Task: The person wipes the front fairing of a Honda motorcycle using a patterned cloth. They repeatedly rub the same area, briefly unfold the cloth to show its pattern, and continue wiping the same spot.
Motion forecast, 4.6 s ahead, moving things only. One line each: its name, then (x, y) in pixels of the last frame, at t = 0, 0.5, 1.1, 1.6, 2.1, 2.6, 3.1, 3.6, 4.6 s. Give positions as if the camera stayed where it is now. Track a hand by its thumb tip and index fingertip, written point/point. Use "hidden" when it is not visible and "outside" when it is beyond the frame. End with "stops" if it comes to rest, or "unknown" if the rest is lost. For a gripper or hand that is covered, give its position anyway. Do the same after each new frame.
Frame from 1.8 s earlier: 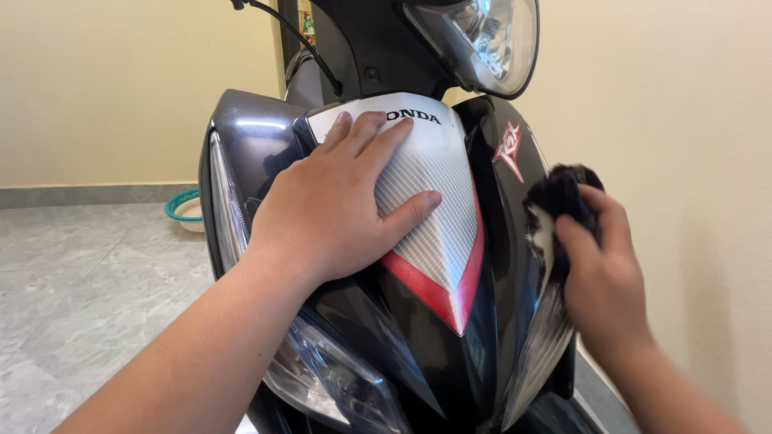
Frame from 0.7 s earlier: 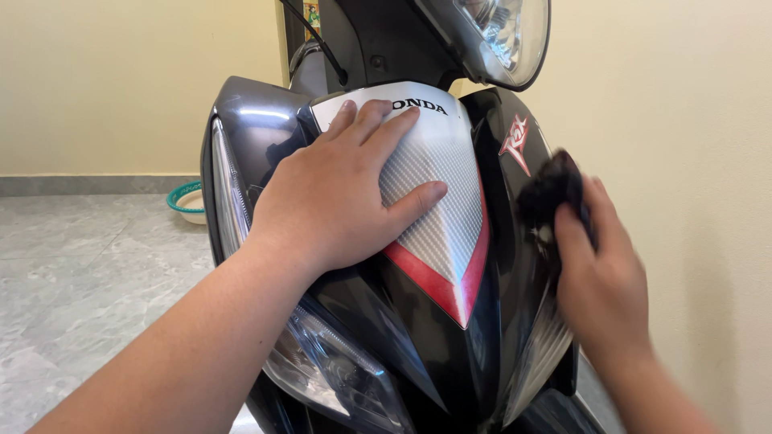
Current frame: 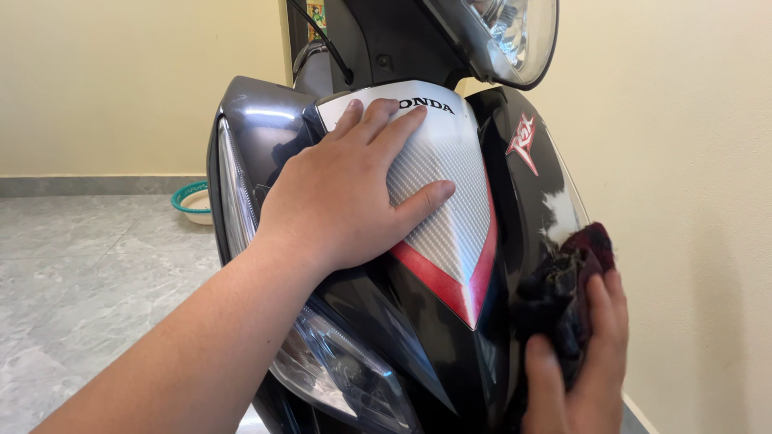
dark patterned cloth: (564, 289) (567, 290) (568, 296) (563, 281) (572, 237) (565, 195) (574, 173) (580, 191) (572, 249)
right hand: (535, 350)/(596, 282) (540, 358)/(592, 292) (546, 365)/(594, 298) (552, 343)/(584, 278) (572, 281)/(597, 229) (571, 212)/(583, 177) (557, 187)/(562, 166) (581, 205)/(573, 201) (551, 282)/(590, 216)

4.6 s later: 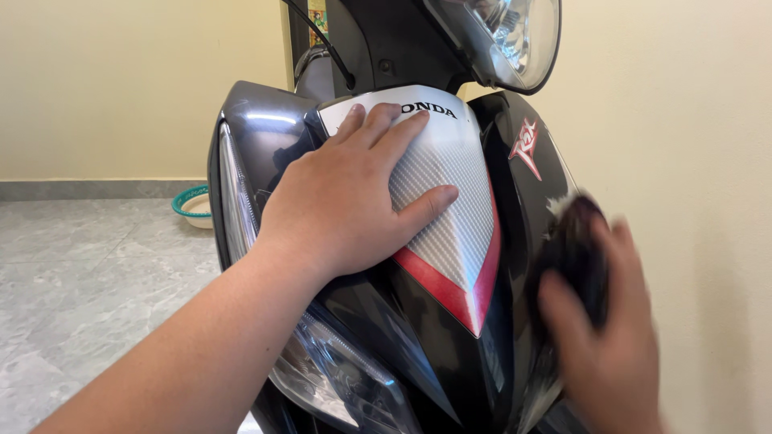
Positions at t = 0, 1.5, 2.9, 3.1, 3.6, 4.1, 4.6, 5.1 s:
dark patterned cloth: (574, 256) (583, 183) (574, 282) (586, 184) (578, 167) (562, 300) (566, 300) (582, 284)
right hand: (554, 288)/(593, 222) (585, 197)/(575, 193) (574, 316)/(589, 259) (591, 202)/(575, 192) (592, 181)/(576, 175) (557, 363)/(576, 299) (551, 366)/(579, 303) (571, 324)/(617, 271)

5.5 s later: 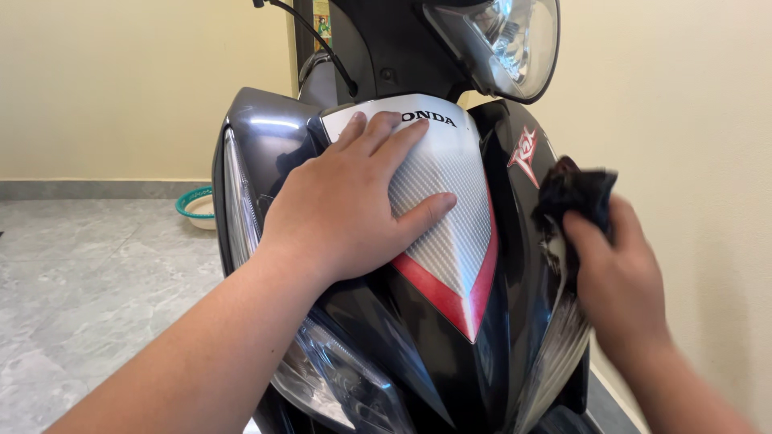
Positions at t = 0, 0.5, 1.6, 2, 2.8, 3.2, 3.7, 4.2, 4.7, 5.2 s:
dark patterned cloth: (574, 195) (573, 197) (568, 199) (567, 198) (559, 304) (548, 148) (569, 250) (560, 266) (557, 290) (560, 289)
right hand: (575, 217)/(575, 202) (581, 213)/(570, 194) (578, 223)/(570, 200) (572, 215)/(562, 197) (540, 360)/(568, 293) (556, 156)/(547, 140) (575, 281)/(581, 226) (569, 305)/(571, 249) (559, 323)/(571, 261) (562, 334)/(579, 275)

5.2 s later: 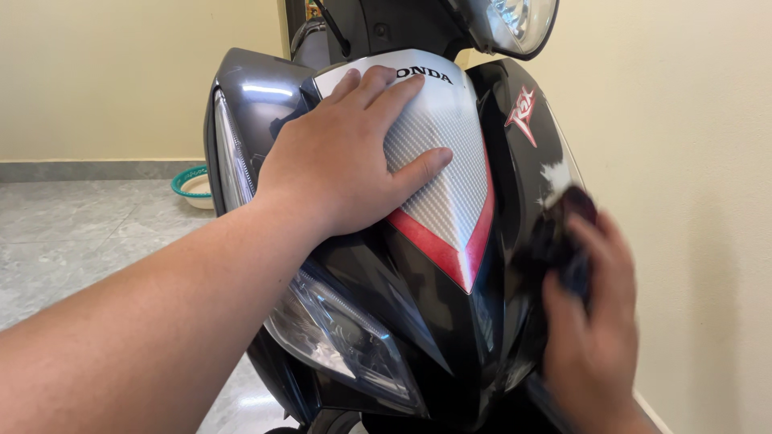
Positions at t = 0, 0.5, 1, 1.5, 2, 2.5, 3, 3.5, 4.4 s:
dark patterned cloth: (555, 241) (551, 258) (545, 268) (553, 256) (556, 245) (569, 218) (566, 185) (562, 188) (568, 167)
right hand: (556, 284)/(574, 226) (546, 307)/(568, 243) (525, 324)/(560, 254) (537, 302)/(569, 241) (545, 287)/(576, 227) (561, 253)/(594, 199) (570, 209)/(574, 168) (567, 216)/(577, 172) (576, 184)/(569, 167)

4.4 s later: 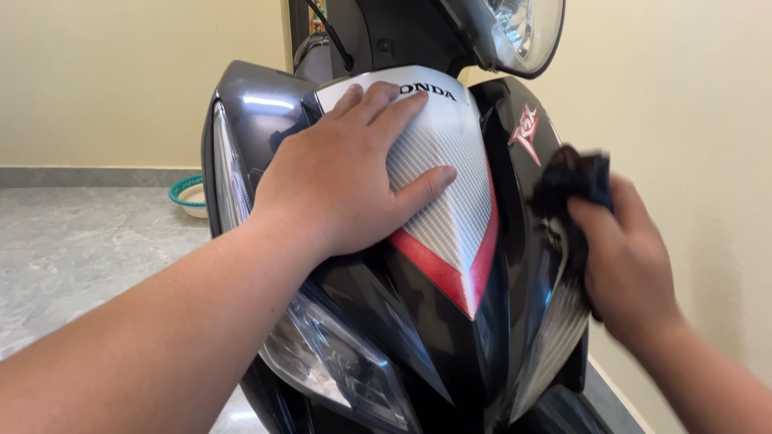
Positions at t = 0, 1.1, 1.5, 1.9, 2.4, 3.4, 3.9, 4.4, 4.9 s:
dark patterned cloth: (572, 187) (584, 178) (565, 226) (553, 291) (551, 300) (563, 264) (563, 235) (555, 209) (562, 208)
right hand: (581, 204)/(573, 186) (591, 195)/(574, 188) (557, 255)/(579, 198) (518, 348)/(577, 262) (510, 359)/(582, 272) (564, 300)/(586, 239) (575, 266)/(589, 213) (577, 223)/(575, 186) (583, 218)/(586, 187)

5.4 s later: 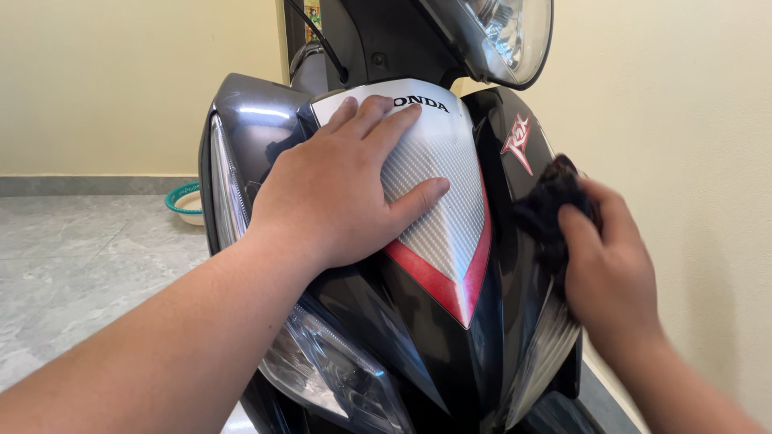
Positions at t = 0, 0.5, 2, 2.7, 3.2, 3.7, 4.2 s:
dark patterned cloth: (551, 205) (555, 205) (555, 214) (555, 269) (556, 268) (558, 272) (533, 130)
right hand: (571, 212)/(573, 185) (579, 210)/(574, 187) (577, 214)/(568, 186) (542, 309)/(578, 245) (553, 300)/(574, 242) (546, 310)/(579, 246) (540, 130)/(529, 114)

